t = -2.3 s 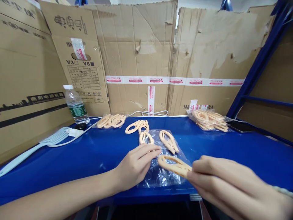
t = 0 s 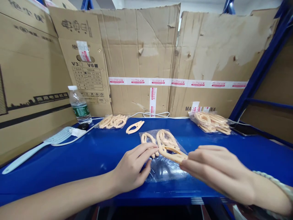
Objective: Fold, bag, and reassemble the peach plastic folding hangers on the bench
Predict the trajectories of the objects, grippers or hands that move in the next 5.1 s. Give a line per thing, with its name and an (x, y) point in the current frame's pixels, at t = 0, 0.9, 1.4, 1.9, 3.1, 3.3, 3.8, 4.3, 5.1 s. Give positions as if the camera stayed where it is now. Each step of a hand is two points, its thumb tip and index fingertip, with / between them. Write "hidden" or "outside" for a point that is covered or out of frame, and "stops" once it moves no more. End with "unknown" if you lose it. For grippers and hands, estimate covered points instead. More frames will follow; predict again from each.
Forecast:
clear plastic bag of hangers: (165, 158) (167, 157) (166, 156) (167, 156) (164, 156) (162, 155) (162, 155) (165, 155) (161, 142)
peach folding hanger: (173, 154) (161, 141) (161, 141) (161, 141) hidden hidden hidden hidden hidden
peach folding hanger: (135, 127) (135, 127) (134, 126) (134, 127) (172, 150) (165, 143) (162, 139) (162, 140) hidden
left hand: (149, 159)/(160, 150) (149, 160)/(161, 153) (147, 162)/(161, 155) (148, 161)/(161, 154) (147, 158)/(158, 145) (146, 158)/(160, 146) (146, 157)/(161, 148) (134, 166)/(149, 162) (145, 146)/(138, 147)
right hand: (193, 170)/(183, 172) (162, 124)/(157, 127) (141, 120)/(142, 120) (139, 127)/(137, 125) (188, 163)/(184, 167) (168, 157)/(169, 164) (166, 151)/(167, 153) (194, 146)/(179, 150) (176, 143)/(182, 139)

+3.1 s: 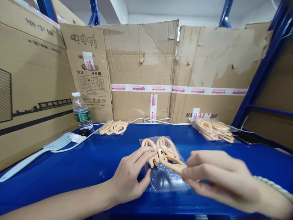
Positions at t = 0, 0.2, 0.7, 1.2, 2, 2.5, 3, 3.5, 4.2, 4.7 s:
clear plastic bag of hangers: (165, 166) (162, 166) (162, 166) (166, 165) (161, 151) (160, 151) (159, 151) (159, 151) (159, 150) (155, 146)
peach folding hanger: (149, 149) (149, 149) (149, 149) (149, 149) (149, 151) (148, 151) (147, 151) (147, 151) (147, 149) (145, 145)
peach folding hanger: (172, 163) (165, 153) (163, 148) (162, 149) hidden hidden hidden hidden hidden hidden
left hand: (147, 169)/(158, 154) (146, 168)/(160, 156) (146, 167)/(161, 158) (133, 177)/(149, 173) (145, 154)/(138, 156) (142, 155)/(142, 156) (138, 160)/(142, 166) (145, 168)/(143, 167) (142, 163)/(142, 167) (139, 152)/(138, 158)
right hand: (189, 177)/(185, 181) (168, 168)/(170, 176) (166, 162)/(168, 162) (195, 157)/(181, 160) (177, 152)/(183, 148) (174, 154)/(178, 150) (175, 156)/(175, 156) (179, 167)/(177, 155) (182, 163)/(177, 155) (176, 147)/(170, 150)

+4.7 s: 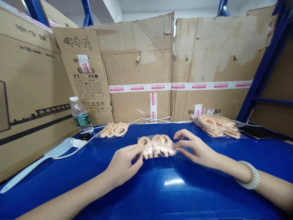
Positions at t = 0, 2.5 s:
clear plastic bag of hangers: (157, 147) (115, 126)
right hand: (178, 148)/(173, 150) (161, 147)/(158, 150)

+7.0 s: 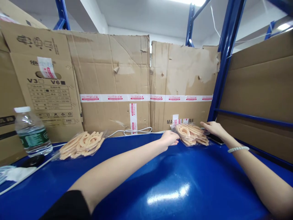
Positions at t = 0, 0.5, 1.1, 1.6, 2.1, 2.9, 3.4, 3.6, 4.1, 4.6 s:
clear plastic bag: (190, 131) (191, 131) (188, 129) (180, 131) (136, 139) (121, 174) (132, 171) (141, 162) (129, 139) (87, 126)
bunch of peach folding hangers: (190, 131) (192, 131) (188, 130) (180, 131) (136, 141) (124, 169) (131, 166) (140, 158) (145, 154) (140, 158)
peach folding hanger: hidden hidden hidden hidden hidden (118, 185) (128, 181) (138, 168) (145, 173) (150, 177)
left hand: (182, 134)/(181, 135) (183, 126)/(183, 128) (180, 127)/(180, 130) (178, 130)/(178, 131) (129, 157)/(128, 144) (110, 161)/(107, 163) (117, 156)/(112, 164) (129, 141)/(126, 146) (133, 115)/(131, 118) (79, 110)/(77, 114)
right hand: (200, 124)/(203, 127) (196, 127)/(200, 131) (193, 125)/(194, 125) (185, 129)/(186, 125) (144, 144)/(145, 138) (146, 157)/(134, 159) (154, 165)/(149, 157) (156, 153)/(153, 151) (155, 153)/(154, 147) (154, 155)/(153, 147)

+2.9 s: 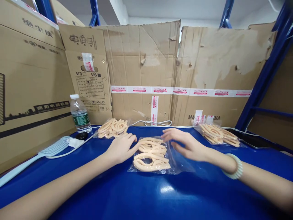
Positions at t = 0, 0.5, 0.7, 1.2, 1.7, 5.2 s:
clear plastic bag: (153, 155) (160, 155) (168, 149) (161, 126) (121, 112) (117, 123)
bunch of peach folding hangers: (152, 152) (158, 151) (166, 146) (169, 143) (164, 146) (158, 133)
peach folding hanger: (151, 163) (158, 162) (167, 153) (171, 159) (175, 164) (157, 141)
left hand: (140, 143)/(137, 145) (147, 140)/(142, 146) (157, 129)/(155, 133) (162, 104)/(162, 108) (116, 98)/(114, 101) (160, 178)/(168, 166)
right hand: (176, 145)/(165, 144) (179, 154)/(173, 147) (181, 144)/(176, 142) (180, 144)/(176, 139) (178, 145)/(175, 138) (162, 145)/(161, 146)

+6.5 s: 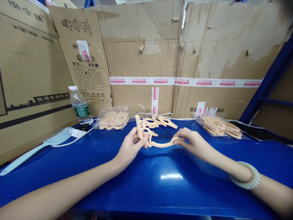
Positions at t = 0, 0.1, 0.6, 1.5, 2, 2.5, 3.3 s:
peach folding hanger: (147, 138) (147, 138) (152, 140) (146, 174) (145, 176) (145, 177) (149, 151)
peach plastic hanger piece: hidden hidden hidden (180, 154) (182, 160) (184, 167) (180, 140)
left hand: (150, 136)/(145, 135) (149, 136)/(145, 136) (154, 144)/(153, 143) (160, 156)/(160, 166) (159, 157)/(158, 168) (161, 159)/(159, 171) (150, 135)/(155, 134)
right hand: (173, 140)/(172, 142) (173, 137)/(172, 140) (175, 136)/(175, 131) (168, 156)/(161, 158) (169, 159)/(160, 162) (171, 161)/(161, 165) (180, 143)/(174, 134)

